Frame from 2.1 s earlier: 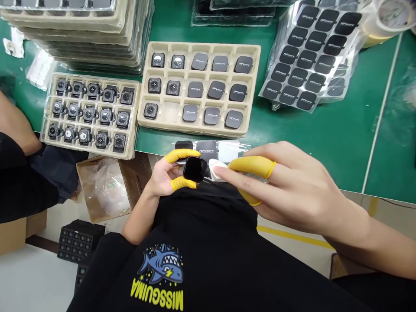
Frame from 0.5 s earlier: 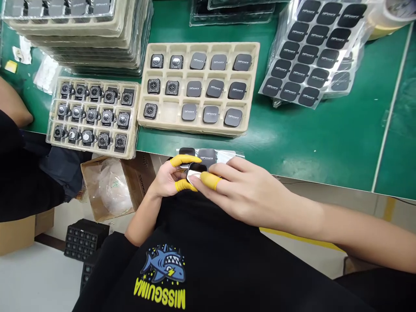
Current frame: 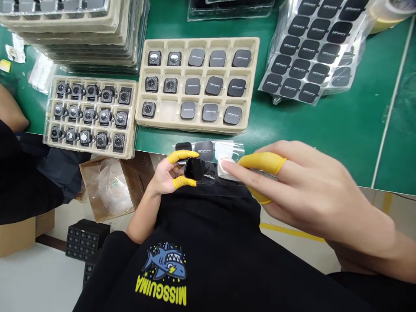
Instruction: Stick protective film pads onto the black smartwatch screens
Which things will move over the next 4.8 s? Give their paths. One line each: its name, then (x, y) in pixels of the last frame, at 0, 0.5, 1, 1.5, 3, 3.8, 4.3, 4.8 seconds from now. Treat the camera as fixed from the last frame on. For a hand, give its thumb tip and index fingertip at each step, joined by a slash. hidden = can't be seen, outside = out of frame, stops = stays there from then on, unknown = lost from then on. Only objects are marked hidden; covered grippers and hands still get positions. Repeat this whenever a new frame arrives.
black smartwatch body: (194, 169) (195, 171) (195, 168) (200, 168) (198, 164) (203, 171) (196, 171) (188, 169)
white wiping cloth: (225, 168) (200, 167) (311, 133) (235, 167) (227, 177) (294, 148) (332, 131) (332, 131)
clear backing strip for film pads: (207, 149) (208, 153) (208, 150) (212, 147) (208, 144) (214, 149) (219, 158) (214, 150)
black protective film pad: (204, 149) (206, 153) (205, 149) (210, 147) (206, 144) (212, 149) (218, 157) (213, 150)
black protective film pad: (184, 146) (186, 150) (184, 146) (188, 145) (185, 144) (191, 148) (197, 153) (189, 148)
left hand: (194, 190)/(195, 156) (196, 191)/(197, 160) (194, 189)/(195, 156) (202, 189)/(202, 155) (200, 182)/(199, 152) (207, 191)/(206, 160) (202, 197)/(200, 159) (191, 192)/(191, 158)
right hand: (248, 173)/(222, 168) (214, 176)/(199, 172) (308, 124)/(309, 126) (254, 171)/(236, 169) (248, 180)/(227, 181) (306, 145)/(339, 107) (235, 171)/(229, 157) (232, 152)/(233, 160)

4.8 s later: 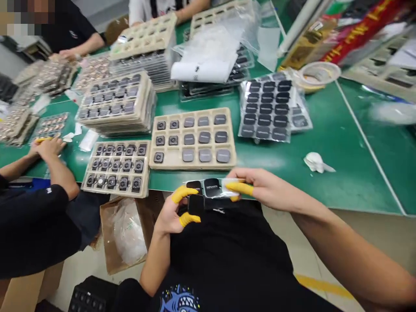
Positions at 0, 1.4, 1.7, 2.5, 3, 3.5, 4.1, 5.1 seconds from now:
black smartwatch body: (196, 205) (201, 211) (201, 211) (198, 201) (203, 203) stops
clear backing strip for film pads: (213, 187) (217, 197) (217, 198) (210, 187) (212, 191) (215, 193) stops
black protective film pad: (213, 187) (215, 197) (215, 199) (231, 208) (205, 200) (206, 206) stops
black protective film pad: (194, 186) (200, 192) (201, 193) (194, 184) (198, 186) stops
left hand: (200, 226)/(197, 195) (206, 229)/(202, 199) (206, 228)/(202, 199) (203, 218)/(197, 191) (205, 225)/(200, 192) (208, 225)/(199, 192) (208, 225)/(200, 192) (204, 229)/(200, 193)
right hand: (223, 189)/(231, 195) (217, 196)/(211, 188) (220, 199)/(212, 190) (236, 205)/(232, 207) (207, 200)/(205, 203) (204, 198)/(203, 202) stops

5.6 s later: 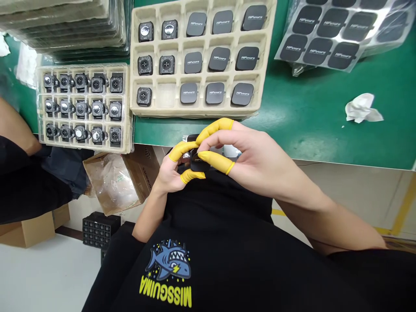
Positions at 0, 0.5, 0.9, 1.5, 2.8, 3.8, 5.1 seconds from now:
black smartwatch body: (198, 161) (194, 159) (197, 162) (196, 160) (164, 93) stops
black smartwatch body: (166, 65) (166, 65) (166, 65) (166, 65) (167, 67) (175, 75) (191, 162)
clear backing strip for film pads: (214, 147) (211, 144) (202, 143) (191, 146) (162, 151) (166, 144) (196, 130)
black protective film pad: (200, 161) (194, 158) (197, 161) (196, 159) (164, 93) stops
black protective film pad: (193, 138) (190, 138) (194, 141) hidden (147, 155) (150, 148) (180, 140)
left hand: (199, 187)/(195, 145) (199, 179)/(193, 144) (199, 183)/(194, 148) (201, 180)/(196, 150) (150, 166)/(151, 157) (154, 161)/(157, 152) (200, 176)/(192, 149)
right hand: (202, 156)/(201, 160) (214, 153)/(204, 139) (196, 169)/(201, 154) (188, 164)/(198, 159) (159, 75)/(170, 64) (169, 89)/(166, 74) (199, 159)/(192, 164)

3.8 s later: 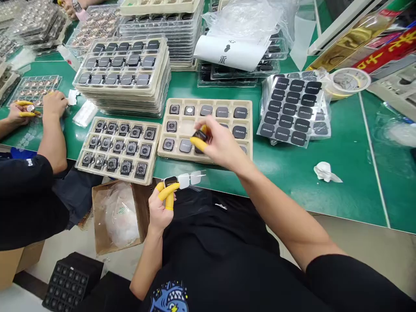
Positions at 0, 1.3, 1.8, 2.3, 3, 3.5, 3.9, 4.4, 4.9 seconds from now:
black smartwatch body: (200, 137) (210, 197) (194, 194) (198, 193) (230, 194) (222, 197) stops
white wiping cloth: (324, 172) (324, 172) (324, 172) (324, 172) (234, 199) (228, 203) (227, 201) (220, 203) (219, 202)
clear backing strip for film pads: (185, 180) (212, 173) (202, 172) (205, 171) (237, 173) (232, 181) stops
black protective film pad: (171, 182) (199, 179) (187, 175) (190, 174) (220, 174) (215, 180) stops
left hand: (173, 193)/(177, 186) (215, 212)/(208, 187) (193, 200)/(182, 179) (200, 201)/(189, 180) (233, 215)/(230, 184) (226, 215)/(224, 188) (223, 215)/(220, 186) stops
right hand: (193, 143)/(193, 134) (215, 196)/(210, 200) outside (402, 127)/(410, 123) (251, 209)/(233, 202) (236, 211)/(216, 210) (236, 207)/(218, 208) (232, 209)/(218, 209) (230, 208)/(217, 208)

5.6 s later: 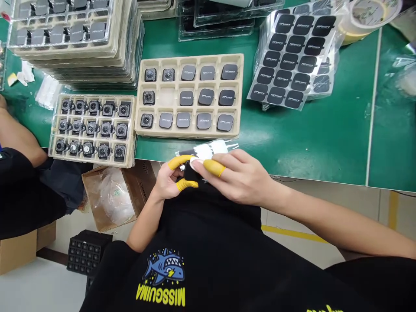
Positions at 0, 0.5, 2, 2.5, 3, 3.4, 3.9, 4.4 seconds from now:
black smartwatch body: (192, 171) (187, 174) (191, 179) (200, 190) (201, 192) (194, 188) (188, 178) (190, 177)
white wiping cloth: (196, 164) (208, 173) (285, 134) stops
clear backing strip for film pads: (205, 150) (206, 153) (209, 159) (213, 161) (205, 161) (205, 158) (201, 149) (195, 148)
black protective film pad: (187, 153) (184, 153) (188, 158) (202, 159) (197, 159) (197, 162) (217, 175) (194, 179)
left hand: (195, 191)/(193, 160) (192, 195)/(188, 160) (194, 205)/(197, 168) (204, 215)/(208, 179) (208, 217)/(207, 179) (198, 215)/(200, 177) (193, 201)/(190, 165) (197, 200)/(191, 163)
right hand: (207, 172)/(192, 171) (223, 177)/(197, 174) (285, 134)/(282, 122) (206, 155)/(203, 156) (202, 158)/(197, 154) (205, 163)/(199, 168) (226, 173)/(228, 174) (196, 171)/(203, 179)

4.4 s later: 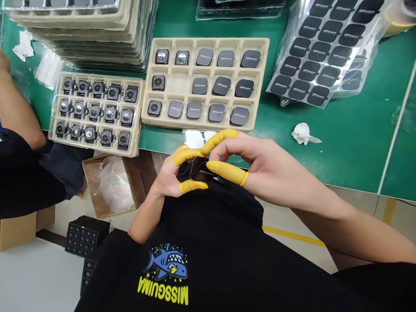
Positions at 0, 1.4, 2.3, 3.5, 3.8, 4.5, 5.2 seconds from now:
black smartwatch body: (199, 170) (197, 170) (196, 171) (174, 85) stops
clear backing strip for film pads: (207, 140) (204, 140) (200, 143) (170, 164) (186, 171) (191, 170) (164, 160)
black protective film pad: (205, 172) (202, 170) (196, 171) (174, 84) stops
left hand: (204, 194)/(201, 156) (203, 194)/(201, 156) (202, 189)/(200, 157) (159, 182)/(161, 178) (177, 183)/(188, 186) (173, 172)/(175, 163) (149, 176)/(160, 172)
right hand: (209, 164)/(216, 172) (205, 163)/(209, 171) (203, 161)/(204, 164) (209, 137)/(209, 154) (233, 168)/(207, 172) (203, 170)/(201, 154) (169, 70)/(179, 57)

